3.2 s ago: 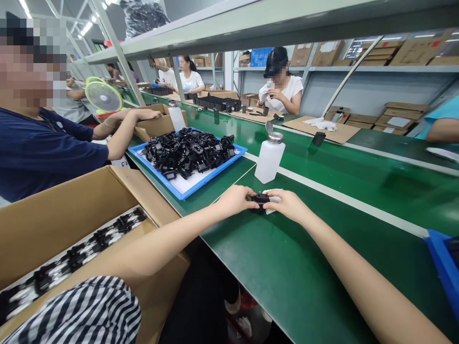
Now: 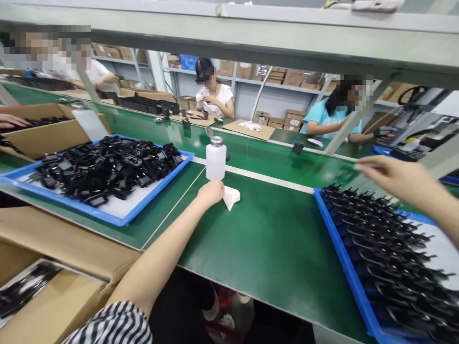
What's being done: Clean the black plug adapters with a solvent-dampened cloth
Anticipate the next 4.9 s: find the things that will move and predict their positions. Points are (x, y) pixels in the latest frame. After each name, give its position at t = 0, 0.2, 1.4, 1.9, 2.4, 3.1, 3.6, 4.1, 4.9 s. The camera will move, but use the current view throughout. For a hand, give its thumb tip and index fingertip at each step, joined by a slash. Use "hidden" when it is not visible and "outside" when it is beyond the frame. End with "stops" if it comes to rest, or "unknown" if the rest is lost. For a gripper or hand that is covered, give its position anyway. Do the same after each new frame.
black adapter body: hidden (254, 161) (254, 161) (254, 161) (254, 161) (254, 161) (282, 168) (296, 172) (249, 184)
left hand: (225, 189)/(224, 191) (244, 193)/(234, 188) (229, 192)/(232, 192) (229, 197)/(236, 191) (227, 194)/(233, 192) (219, 179)/(224, 180) (225, 188)/(226, 186) (222, 198)/(220, 198) (225, 195)/(222, 193)
right hand: (331, 167)/(326, 166) (254, 180)/(255, 178) (240, 189)/(241, 182) (238, 185)/(239, 177) (237, 185)/(234, 178) (233, 200)/(224, 196) unknown

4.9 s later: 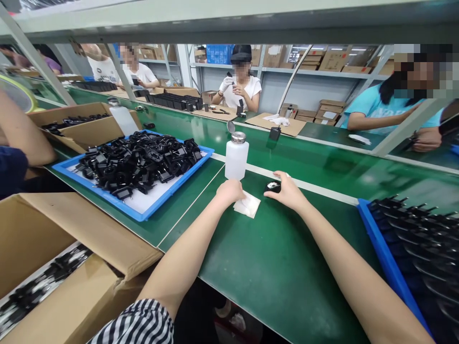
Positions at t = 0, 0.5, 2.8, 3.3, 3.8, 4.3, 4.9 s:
white cleaning cloth: (247, 204) (249, 206) (233, 131) (235, 134) (236, 133) (238, 134) (243, 131)
black adapter body: (273, 188) (275, 186) (252, 192) (206, 210) (206, 212) (219, 209) (219, 209)
left hand: (244, 198)/(240, 196) (244, 204)/(245, 203) (262, 197)/(260, 189) (213, 216)/(210, 206) (213, 218)/(211, 207) (224, 216)/(222, 204) (223, 216)/(222, 204)
right hand: (265, 190)/(271, 176) (259, 198)/(258, 200) (233, 134)/(233, 127) (234, 135)/(233, 132) (235, 135)/(232, 131) (238, 134)/(233, 129) (241, 133)/(234, 131)

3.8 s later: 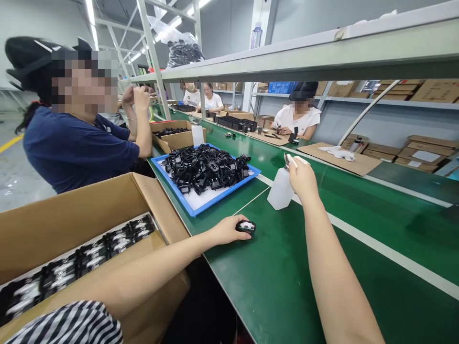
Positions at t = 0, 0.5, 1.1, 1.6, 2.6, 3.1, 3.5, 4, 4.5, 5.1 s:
white cleaning cloth: (293, 161) (294, 162) (298, 162) (267, 219) (267, 230) (266, 230) (287, 252) (286, 243) stops
black adapter body: (246, 228) (258, 230) (258, 230) (256, 229) (255, 230) (257, 232) stops
black two-pin adapter cap: hidden hidden hidden hidden hidden hidden hidden (204, 184) (251, 199) (248, 206)
black adapter body: hidden (253, 163) (253, 163) (253, 163) (253, 163) (253, 163) (253, 163) (253, 163) (253, 163) (333, 209)
left hand: (251, 237)/(250, 225) (261, 239)/(261, 226) (260, 238)/(261, 226) (257, 241)/(259, 230) (258, 241)/(259, 232) (258, 241)/(258, 232) (246, 233)/(250, 218) (207, 189)/(206, 183) (249, 204)/(251, 199) (260, 209)/(250, 205)
right hand: (292, 163)/(288, 158) (294, 163)/(289, 157) (299, 163)/(291, 159) (274, 212)/(268, 208) (273, 238)/(259, 230) (270, 237)/(260, 225) (287, 235)/(280, 231) (305, 215)/(304, 208) (307, 200)/(309, 192) (325, 208)/(334, 204)

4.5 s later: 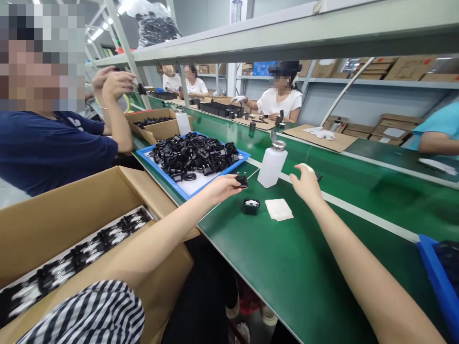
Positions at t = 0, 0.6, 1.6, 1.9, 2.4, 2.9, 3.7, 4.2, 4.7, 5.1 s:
black adapter body: (251, 206) (251, 206) (251, 207) (251, 206) (252, 205) (251, 207) (251, 196) stops
black two-pin adapter cap: (242, 180) (239, 185) (251, 200) (251, 199) (252, 198) (252, 201) (251, 190) stops
black adapter body: (318, 178) (314, 181) (293, 198) (293, 198) (293, 198) (293, 198) (293, 198) (293, 194) (280, 202) (252, 223)
black two-pin adapter cap: hidden hidden hidden hidden hidden hidden hidden (213, 165) (226, 172) (257, 202)
left hand: (240, 184)/(242, 179) (250, 187)/(241, 185) (251, 211)/(249, 204) (250, 211)/(244, 208) (248, 213)/(247, 198) (249, 210)/(250, 204) (242, 197)/(243, 192) (215, 166)/(213, 165) (227, 171)/(222, 168) (252, 208)/(253, 201)
right hand: (291, 176)/(293, 169) (307, 183)/(315, 178) (253, 209)/(250, 201) (254, 210)/(256, 202) (255, 212)/(256, 204) (253, 210)/(256, 205) (253, 196)/(251, 191) (287, 199)/(286, 189) (272, 208)/(273, 194) (265, 207)/(262, 200)

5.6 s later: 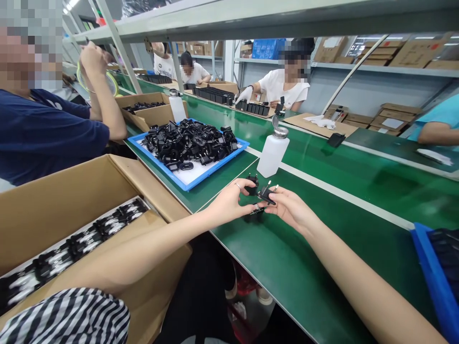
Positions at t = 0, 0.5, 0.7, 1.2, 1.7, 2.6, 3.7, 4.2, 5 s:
black adapter body: (255, 214) (253, 211) (253, 211) (253, 211) (253, 213) (255, 213) (259, 215) (250, 194) hidden
black two-pin adapter cap: (267, 195) (282, 188) (284, 193) (281, 192) (261, 201) (255, 207) (258, 208) (251, 187) hidden
left hand: (255, 207)/(255, 188) (251, 217)/(258, 202) (250, 217)/(255, 204) (251, 218)/(261, 202) (251, 220)/(252, 193) (253, 217)/(250, 209) (253, 221)/(250, 212) (246, 204)/(238, 178) (251, 205)/(249, 202)
right hand: (268, 194)/(269, 192) (282, 186)/(280, 178) (282, 189)/(278, 185) (278, 193)/(278, 189) (261, 202)/(262, 200) (257, 216)/(257, 209) (258, 219)/(257, 210) (250, 199)/(259, 176) unknown

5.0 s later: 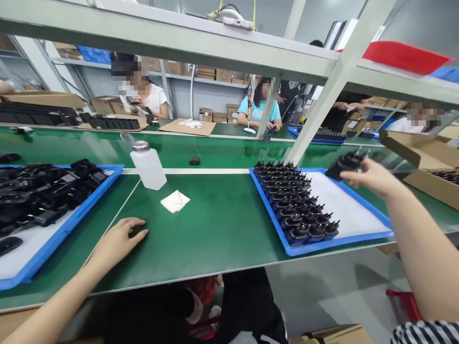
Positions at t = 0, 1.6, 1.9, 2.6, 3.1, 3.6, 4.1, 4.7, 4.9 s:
white cleaning cloth: (175, 202) (175, 202) (175, 202) (160, 205) (144, 209) (155, 202) (148, 140) (134, 139) (133, 141)
black adapter body: (194, 161) (225, 160) (173, 181) (164, 209) (156, 218) (154, 215) stops
left hand: (146, 227)/(146, 226) (143, 259)/(148, 240) (152, 236)/(149, 234) (162, 215)/(151, 212) (159, 216)/(153, 218) (161, 218)/(153, 220) (24, 245)/(21, 235) (12, 248)/(15, 242) (15, 247)/(20, 241)
right hand: (337, 172)/(336, 163) (215, 162)/(221, 157) (159, 187)/(161, 166) unknown

